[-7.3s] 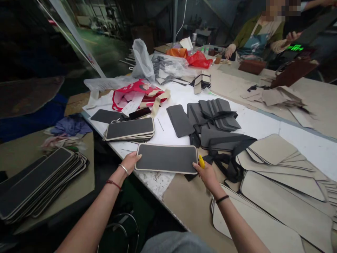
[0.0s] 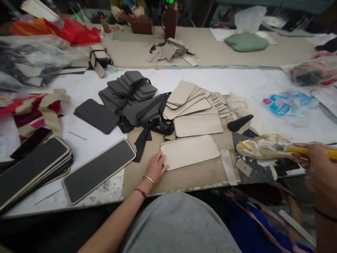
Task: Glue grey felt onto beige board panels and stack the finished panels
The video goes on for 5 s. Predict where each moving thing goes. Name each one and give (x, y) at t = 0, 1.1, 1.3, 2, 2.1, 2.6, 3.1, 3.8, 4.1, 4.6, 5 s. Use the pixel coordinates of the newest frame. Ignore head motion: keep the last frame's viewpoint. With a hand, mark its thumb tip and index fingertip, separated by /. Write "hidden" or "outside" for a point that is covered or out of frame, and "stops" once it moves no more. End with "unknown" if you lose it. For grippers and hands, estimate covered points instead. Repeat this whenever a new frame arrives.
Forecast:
yellow-handled glue brush: (303, 150) (221, 138) (228, 137) (196, 144) (211, 144) (223, 153) (188, 162) (228, 155) (184, 155) (183, 150) (210, 143)
left hand: (166, 165)/(166, 156) (165, 166)/(166, 161) stops
right hand: (302, 141)/(295, 146) (217, 134)/(218, 137) (224, 133)/(225, 136) (195, 140)/(197, 143) (209, 139)/(210, 142) (219, 151)/(218, 151) (185, 161)/(185, 161) (224, 152)/(225, 153) (187, 152)/(187, 153) (182, 147)/(182, 148) (208, 139)/(208, 141)

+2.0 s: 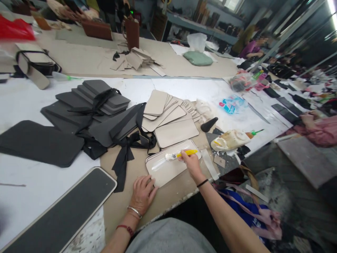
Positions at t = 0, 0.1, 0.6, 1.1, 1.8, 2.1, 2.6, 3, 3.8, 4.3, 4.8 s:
yellow-handled glue brush: (182, 155) (194, 151) (206, 157) (180, 176) (210, 158) (174, 169) (172, 164) (193, 150) (204, 155) (195, 145) (185, 156)
right hand: (181, 151)/(182, 152) (192, 147)/(193, 148) (203, 156)/(202, 156) (177, 176)/(176, 176) (207, 156)/(207, 156) (176, 165)/(176, 166) (171, 162)/(171, 162) (191, 147)/(191, 148) (200, 156)/(199, 155) (194, 142)/(194, 144) (181, 153)/(182, 155)

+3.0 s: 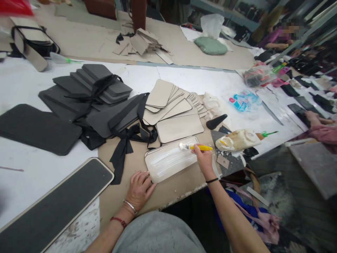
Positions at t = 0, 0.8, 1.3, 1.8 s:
yellow-handled glue brush: (196, 148) (208, 155) (199, 143) (187, 154)
right hand: (194, 144)/(194, 145) (204, 155)/(202, 154) (198, 139)/(198, 141) (183, 151)/(184, 152)

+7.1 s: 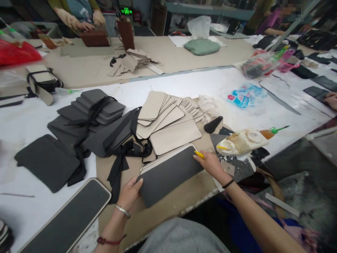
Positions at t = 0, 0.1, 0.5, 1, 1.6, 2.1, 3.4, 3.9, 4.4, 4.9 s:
yellow-handled glue brush: (200, 155) (197, 152) (194, 153) (195, 150) (194, 150) (194, 150) hidden (197, 151) stops
beige board panel: (170, 167) (170, 167) (170, 167) (170, 167) (170, 167) (170, 167) hidden (169, 175) (170, 171) (169, 172)
grey felt sheet: (171, 176) (170, 173) (171, 172) (172, 172) (173, 169) (174, 169) hidden (170, 174) (172, 170) (170, 171)
left hand: (146, 178)/(145, 180) (145, 175)/(142, 180) (146, 175)/(141, 183) (147, 174)/(143, 182) (146, 180)/(140, 183) (146, 180)/(143, 183) (91, 105)/(101, 112) (144, 178)/(144, 183) unknown

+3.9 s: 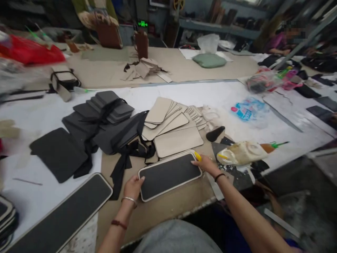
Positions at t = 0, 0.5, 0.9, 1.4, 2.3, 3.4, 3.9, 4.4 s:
yellow-handled glue brush: (198, 157) (198, 157) (199, 157) (199, 156) (197, 157) (198, 160) (198, 160) (160, 160)
beige board panel: (170, 176) (171, 172) (171, 173) (171, 172) (169, 172) (167, 175) (167, 176) (99, 209)
grey felt sheet: (170, 176) (172, 172) (171, 173) (170, 173) (169, 173) (169, 175) (170, 175) (123, 193)
right hand: (193, 162)/(197, 162) (193, 162)/(199, 165) (194, 163)/(198, 164) (193, 162)/(198, 165) (194, 165)/(196, 163) (195, 167)/(197, 166) (194, 166)/(198, 166) (152, 169)/(160, 168)

